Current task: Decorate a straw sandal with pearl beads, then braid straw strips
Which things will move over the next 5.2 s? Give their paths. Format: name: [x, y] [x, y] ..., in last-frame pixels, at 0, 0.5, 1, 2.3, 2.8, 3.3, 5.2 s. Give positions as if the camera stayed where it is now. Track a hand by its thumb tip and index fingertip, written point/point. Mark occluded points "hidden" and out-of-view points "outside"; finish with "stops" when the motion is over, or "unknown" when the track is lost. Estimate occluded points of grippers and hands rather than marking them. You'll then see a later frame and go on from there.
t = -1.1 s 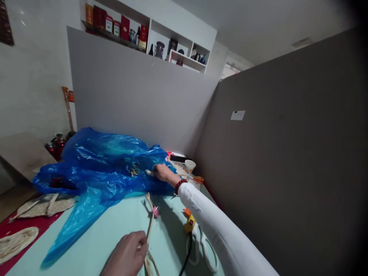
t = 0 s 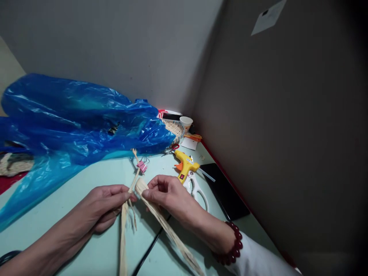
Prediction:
wide straw strip: [168, 230] [151, 234] [141, 233] [150, 222] [143, 229] [138, 234] [140, 197]
thin straw sliver: hidden hidden hidden [265, 226] [330, 166] [208, 168] [208, 168]
left hand: [138, 189]/[133, 202] [137, 202]/[134, 206] [141, 203]/[134, 209] [142, 200]/[135, 208] unknown
right hand: [135, 194]/[148, 194] [142, 203]/[146, 211] [138, 200]/[142, 205] [297, 165]/[258, 180] [269, 123]/[249, 130] [145, 190]/[149, 189] [140, 193]/[136, 193]

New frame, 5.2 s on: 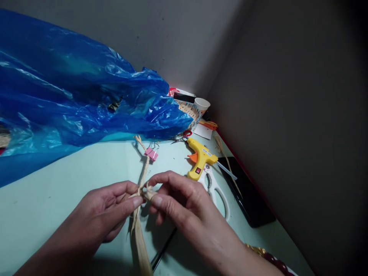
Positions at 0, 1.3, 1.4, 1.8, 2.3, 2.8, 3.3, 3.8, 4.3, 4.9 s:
left hand: [152, 194]/[141, 207] [149, 208]/[142, 200] [150, 208]/[145, 199] [150, 208]/[143, 196] [152, 206]/[143, 198] [152, 206]/[145, 204] [152, 204]/[147, 205] [153, 204]/[148, 202] [157, 204]/[137, 210] [147, 200]/[140, 211]
right hand: [150, 193]/[144, 190] [148, 197]/[147, 207] [148, 195]/[149, 209] [151, 196]/[146, 204] [154, 203]/[146, 205] [154, 202]/[152, 206] [153, 203]/[149, 209] [156, 202]/[152, 207] [155, 204]/[154, 208] [152, 204]/[151, 210]

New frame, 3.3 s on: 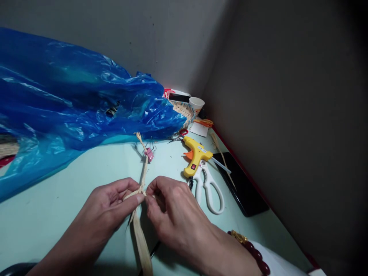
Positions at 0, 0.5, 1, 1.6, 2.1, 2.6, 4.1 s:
braided straw strips: [141, 192] [143, 191] [144, 192] [144, 192] [147, 186] [145, 189] [141, 191]
left hand: [150, 199]/[145, 200] [151, 199]/[147, 198] [154, 198]/[136, 205] [145, 196]/[139, 206] [150, 199]/[137, 213] [149, 191]/[138, 213] [140, 198]/[134, 213]
right hand: [151, 199]/[148, 204] [154, 197]/[151, 202] [153, 199]/[152, 203] [150, 199]/[149, 204] [151, 201]/[149, 206] [146, 208]/[143, 211] [143, 195]/[149, 202]

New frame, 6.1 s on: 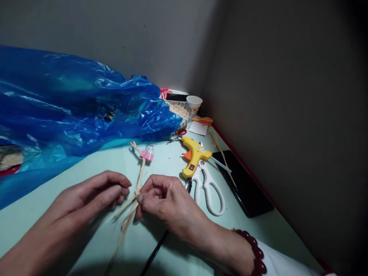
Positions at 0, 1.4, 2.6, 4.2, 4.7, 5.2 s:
right hand: [138, 202]/[140, 205] [134, 199]/[135, 204] [144, 190]/[148, 199] [155, 200]/[158, 211] [129, 232]/[116, 222] [131, 223]/[145, 221]

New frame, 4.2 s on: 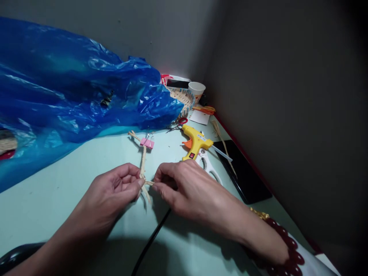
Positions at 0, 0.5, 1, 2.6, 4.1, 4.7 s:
left hand: [153, 186]/[146, 183] [147, 177]/[143, 180] [145, 181]/[141, 178] [145, 183]/[135, 175] [144, 180]/[142, 184] unknown
right hand: [155, 186]/[158, 196] [129, 215]/[117, 206] [131, 206]/[144, 205] [140, 179]/[146, 186] [146, 186]/[145, 200] [148, 184]/[145, 186]

